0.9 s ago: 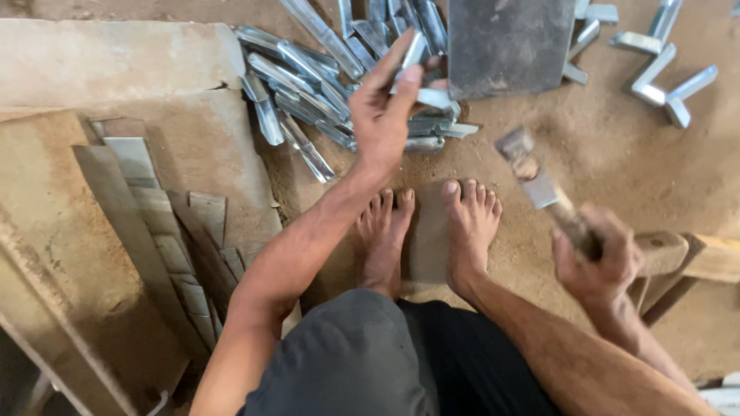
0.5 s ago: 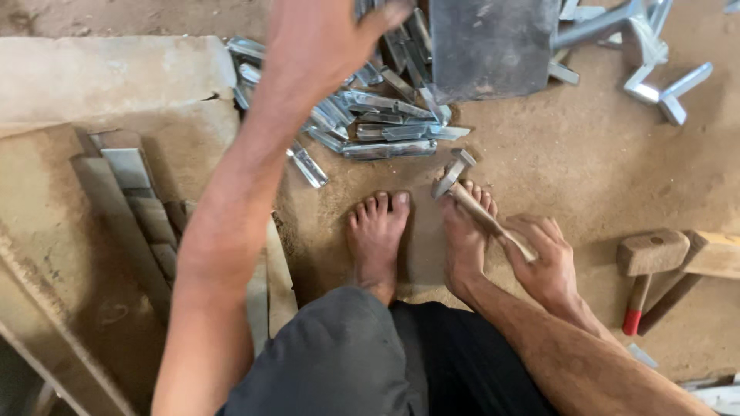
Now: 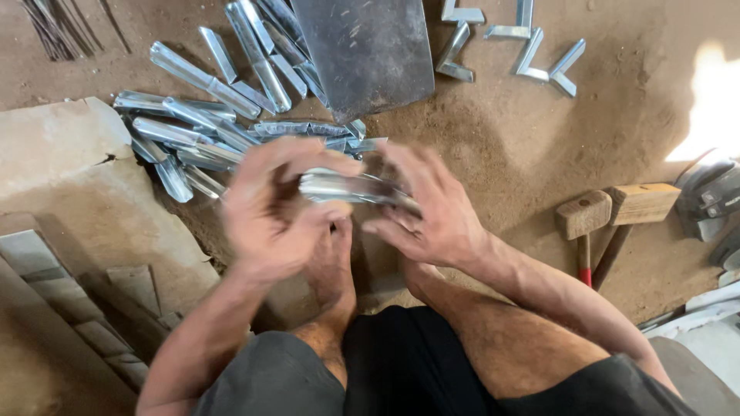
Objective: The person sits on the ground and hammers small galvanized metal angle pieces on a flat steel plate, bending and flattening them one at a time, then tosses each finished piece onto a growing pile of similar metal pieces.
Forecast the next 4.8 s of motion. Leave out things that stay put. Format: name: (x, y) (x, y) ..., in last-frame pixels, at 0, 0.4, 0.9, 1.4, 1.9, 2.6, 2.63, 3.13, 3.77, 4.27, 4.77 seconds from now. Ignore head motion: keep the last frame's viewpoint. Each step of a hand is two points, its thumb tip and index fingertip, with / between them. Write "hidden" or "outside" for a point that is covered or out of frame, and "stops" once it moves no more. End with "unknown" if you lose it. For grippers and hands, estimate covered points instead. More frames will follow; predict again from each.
steel hammer with wooden handle: hidden hidden hidden hidden (448, 211) (416, 153) (411, 148) (418, 156) (410, 143) (514, 110) (509, 102)
galvanized metal angle piece: (356, 190) (378, 173) (382, 187) (402, 197) (343, 116) (331, 83) (330, 81) (335, 81) (334, 78) (334, 81) (369, 42)
left hand: (333, 198)/(306, 144) (353, 136)/(366, 113) (386, 157)/(393, 148) (396, 234)/(404, 172) (365, 141)/(314, 72) (357, 121)/(321, 44) (356, 120)/(321, 44) (359, 115)/(324, 47) (359, 124)/(325, 56) (359, 119)/(322, 40) (416, 87)/outside
right hand: (383, 218)/(398, 158) (393, 205)/(402, 171) (391, 209)/(398, 189) (410, 219)/(408, 224) (465, 244)/(473, 224) (450, 189)/(459, 165) (450, 187)/(458, 162) (458, 189)/(458, 165) (460, 191)/(461, 169) (507, 182)/(531, 158) (535, 193)/(566, 144)

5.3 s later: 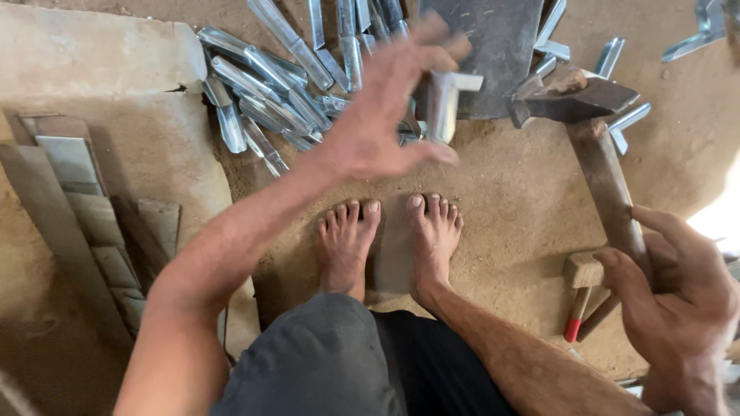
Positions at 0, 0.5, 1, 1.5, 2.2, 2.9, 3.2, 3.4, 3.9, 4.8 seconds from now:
steel hammer with wooden handle: (597, 159) (596, 134) (622, 133) (599, 139) (591, 139) (628, 189) (545, 131) (574, 140) (585, 142) (533, 117)
galvanized metal angle piece: (446, 98) (456, 63) (473, 52) (453, 52) (441, 71) (439, 77) (443, 79) (445, 62) (450, 53) hidden
left hand: (460, 163)/(456, 61) (438, 130)/outside (462, 125)/(466, 37) (470, 99)/(449, 25) (445, 91)/(432, 54) (446, 94)/(431, 61) (448, 88)/(451, 50) (427, 59)/(487, 24) (453, 126)/outside unknown
right hand: (608, 251)/(650, 206) (592, 220)/(629, 191) (601, 214)/(646, 189) (583, 220)/(626, 189) (561, 206)/(613, 174) (556, 220)/(581, 190) (538, 202)/(568, 168) (558, 204)/(580, 170) (564, 214)/(589, 178) (549, 174)/(565, 136)

